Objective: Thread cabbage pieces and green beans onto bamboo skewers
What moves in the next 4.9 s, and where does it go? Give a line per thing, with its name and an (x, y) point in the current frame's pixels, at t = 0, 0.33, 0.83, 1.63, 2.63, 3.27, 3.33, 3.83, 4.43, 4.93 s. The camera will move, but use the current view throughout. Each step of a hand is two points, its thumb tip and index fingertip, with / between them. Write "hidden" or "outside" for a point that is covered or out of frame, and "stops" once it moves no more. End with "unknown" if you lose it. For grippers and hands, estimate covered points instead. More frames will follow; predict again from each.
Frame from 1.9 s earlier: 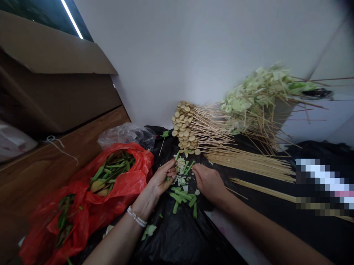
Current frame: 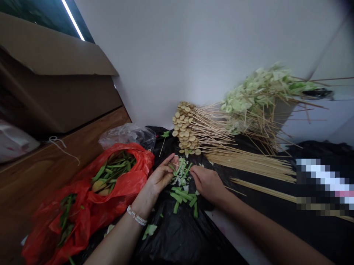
bamboo skewer with green beans: (189, 169) (189, 169) (190, 169) (191, 168) (191, 168) (191, 168) (191, 168) (195, 159) (195, 159) (191, 164)
green bean piece: (174, 166) (175, 163) (174, 158) (176, 158) (177, 160) (179, 161) (180, 162) (187, 154) (188, 153) (184, 158)
green bean piece: hidden hidden hidden hidden hidden hidden hidden hidden (190, 192) (175, 157)
left hand: (173, 173)/(175, 154) (175, 166)/(174, 157) (174, 162)/(174, 157) (175, 162)/(174, 158) (178, 163)/(177, 162) (180, 165)/(179, 163) (181, 164)/(179, 163) (185, 170)/(183, 169) (190, 193)/(189, 191) (176, 161)/(174, 157)
right hand: (193, 173)/(191, 176) (193, 171)/(191, 174) (194, 171)/(192, 175) (195, 170)/(193, 173) (195, 171)/(193, 175) (195, 171)/(193, 175) (196, 171)/(193, 176) (200, 164)/(197, 166) (201, 163)/(198, 166) (197, 167)/(194, 170)

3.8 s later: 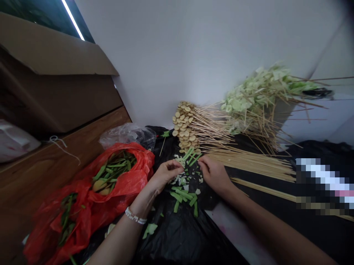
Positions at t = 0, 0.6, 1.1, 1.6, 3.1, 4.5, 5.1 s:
bamboo skewer with green beans: (195, 158) (196, 158) (191, 163) (191, 166) (190, 168) (165, 141) (163, 144)
green bean piece: (188, 153) (188, 153) (184, 157) (183, 161) (182, 164) (159, 129) (161, 133)
green bean piece: hidden (190, 191) (175, 157) (176, 156) (179, 161) (157, 127) (160, 131)
left hand: (185, 170)/(183, 168) (190, 192)/(189, 190) (176, 161)/(174, 157) (176, 159)/(175, 157) (179, 163)/(177, 161) (160, 156)/(165, 155) (167, 158)/(170, 157)
right hand: (200, 163)/(197, 166) (201, 162)/(198, 165) (197, 167)/(194, 169) (195, 169)/(193, 172) (195, 170)/(193, 175) (172, 152)/(170, 155) (171, 150)/(167, 149)

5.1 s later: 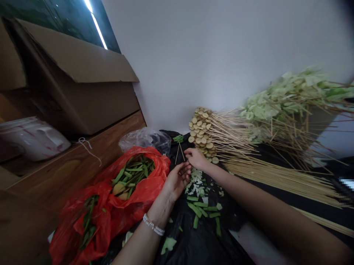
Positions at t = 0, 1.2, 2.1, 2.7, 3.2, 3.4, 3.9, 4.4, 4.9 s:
green bean piece: hidden (202, 205) (198, 186) (195, 172) (198, 172) (198, 173) (198, 172) (199, 173) (200, 175)
left hand: (184, 165)/(188, 163) (211, 204)/(207, 200) (209, 189)/(206, 191) (196, 172)/(196, 165) (198, 171)/(198, 165) (199, 174)/(198, 165) (198, 172)/(198, 169) (198, 172)/(198, 169) (200, 175)/(200, 172)
right hand: (187, 156)/(183, 155) (243, 164)/(240, 167) (245, 170)/(241, 170) (223, 181)/(214, 175) (219, 185)/(212, 180) (220, 184)/(213, 180) (220, 184)/(213, 178) (221, 182)/(213, 177) (222, 184)/(215, 183)

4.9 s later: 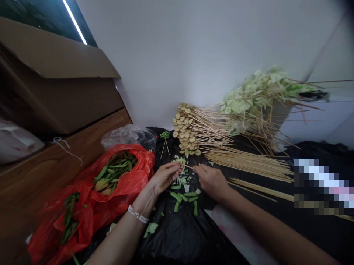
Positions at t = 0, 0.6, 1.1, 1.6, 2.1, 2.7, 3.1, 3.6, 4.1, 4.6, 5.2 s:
green bean piece: (180, 166) (182, 168) (182, 168) (182, 167) (188, 169) (191, 165) (192, 163) (190, 166) stops
green bean piece: hidden hidden hidden hidden hidden (177, 180) (175, 162) (174, 157) (175, 158) (177, 159) (178, 160)
left hand: (181, 166)/(181, 164) (182, 168)/(183, 165) (183, 167)/(183, 165) (183, 166)/(182, 165) (188, 171)/(189, 169) (180, 188)/(180, 185) (179, 164)/(177, 164) (173, 161)/(173, 158) (174, 162)/(174, 159) (178, 163)/(176, 161) (178, 164)/(177, 163)

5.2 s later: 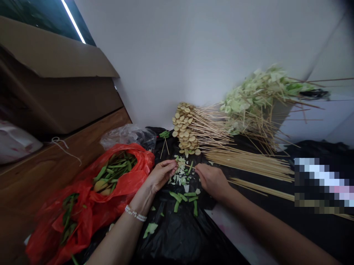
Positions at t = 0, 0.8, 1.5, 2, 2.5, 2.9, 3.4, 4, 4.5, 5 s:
bamboo skewer with green beans: (194, 169) (193, 170) (194, 166) (195, 166) (197, 162) (195, 166) (194, 167) (194, 168) stops
green bean piece: (191, 167) (190, 169) (191, 165) (192, 164) (195, 160) (192, 165) (192, 166) (192, 168) stops
green bean piece: (177, 160) (180, 166) (188, 165) (189, 163) (193, 160) (190, 164) (190, 165) (190, 167) stops
green bean piece: hidden (190, 194) (190, 194) (190, 195) (181, 165) (176, 158) (176, 158) (177, 158) (178, 160) (179, 162)
left hand: (178, 164)/(176, 163) (181, 166)/(179, 165) (191, 179)/(188, 179) (191, 197)/(192, 195) (185, 171)/(184, 165) (176, 162)/(178, 159) (176, 162)/(178, 159) (180, 164)/(179, 161) stops
right hand: (197, 171)/(196, 175) (196, 172)/(196, 177) (197, 169)/(197, 172) (197, 168)/(197, 171) (199, 165)/(198, 167) (197, 168)/(195, 170) (197, 169)/(194, 170) (197, 170)/(196, 173) stops

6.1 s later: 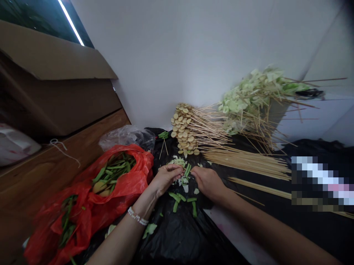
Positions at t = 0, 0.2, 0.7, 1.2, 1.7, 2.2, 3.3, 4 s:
bamboo skewer with green beans: (190, 172) (190, 171) (195, 163) (197, 160) (192, 167) (192, 168) (191, 169) (191, 170)
green bean piece: (189, 170) (189, 170) (193, 161) (195, 158) (191, 166) (190, 166) (189, 169) (190, 170)
green bean piece: (186, 170) (186, 169) (191, 160) (193, 158) (188, 165) (188, 165) (187, 168) (187, 169)
green bean piece: (183, 169) (184, 169) (188, 158) (189, 155) (185, 163) (185, 164) (185, 167) (185, 168)
green bean piece: (191, 199) (191, 199) (192, 199) (178, 166) (174, 158) (175, 159) (177, 160) (180, 165)
left hand: (184, 170)/(183, 169) (184, 169)/(183, 169) (194, 204)/(195, 199) (184, 169)/(182, 168) (174, 162)/(174, 158) (175, 160)/(176, 160) (178, 164)/(176, 162) (182, 166)/(180, 166)
right hand: (194, 173)/(192, 178) (193, 171)/(192, 177) (198, 164)/(196, 168) (200, 162)/(197, 166) (195, 169)/(193, 173) (195, 169)/(193, 173) (195, 171)/(194, 175) (194, 171)/(192, 176)

